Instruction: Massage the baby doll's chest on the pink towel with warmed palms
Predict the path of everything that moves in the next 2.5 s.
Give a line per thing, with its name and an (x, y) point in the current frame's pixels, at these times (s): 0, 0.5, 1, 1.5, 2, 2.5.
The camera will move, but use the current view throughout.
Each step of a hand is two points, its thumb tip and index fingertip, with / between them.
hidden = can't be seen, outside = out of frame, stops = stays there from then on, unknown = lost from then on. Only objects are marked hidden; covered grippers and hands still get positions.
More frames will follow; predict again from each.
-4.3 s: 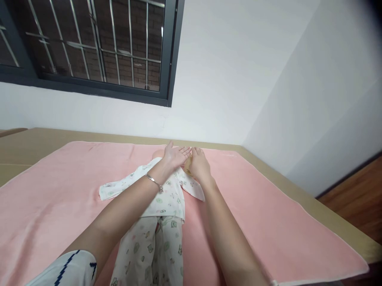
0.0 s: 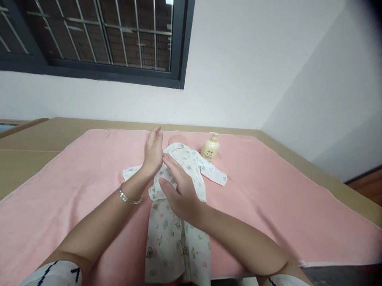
left hand: (158, 129)/(162, 125) (173, 151)/(175, 148) (172, 151)/(174, 148) (174, 153)/(178, 150) (172, 152)/(175, 149) (175, 158)/(176, 150)
right hand: (161, 177)/(160, 154) (177, 156)/(173, 149) (178, 155)/(177, 149) (175, 161)/(173, 152) (174, 167)/(175, 154) (180, 158)/(183, 151)

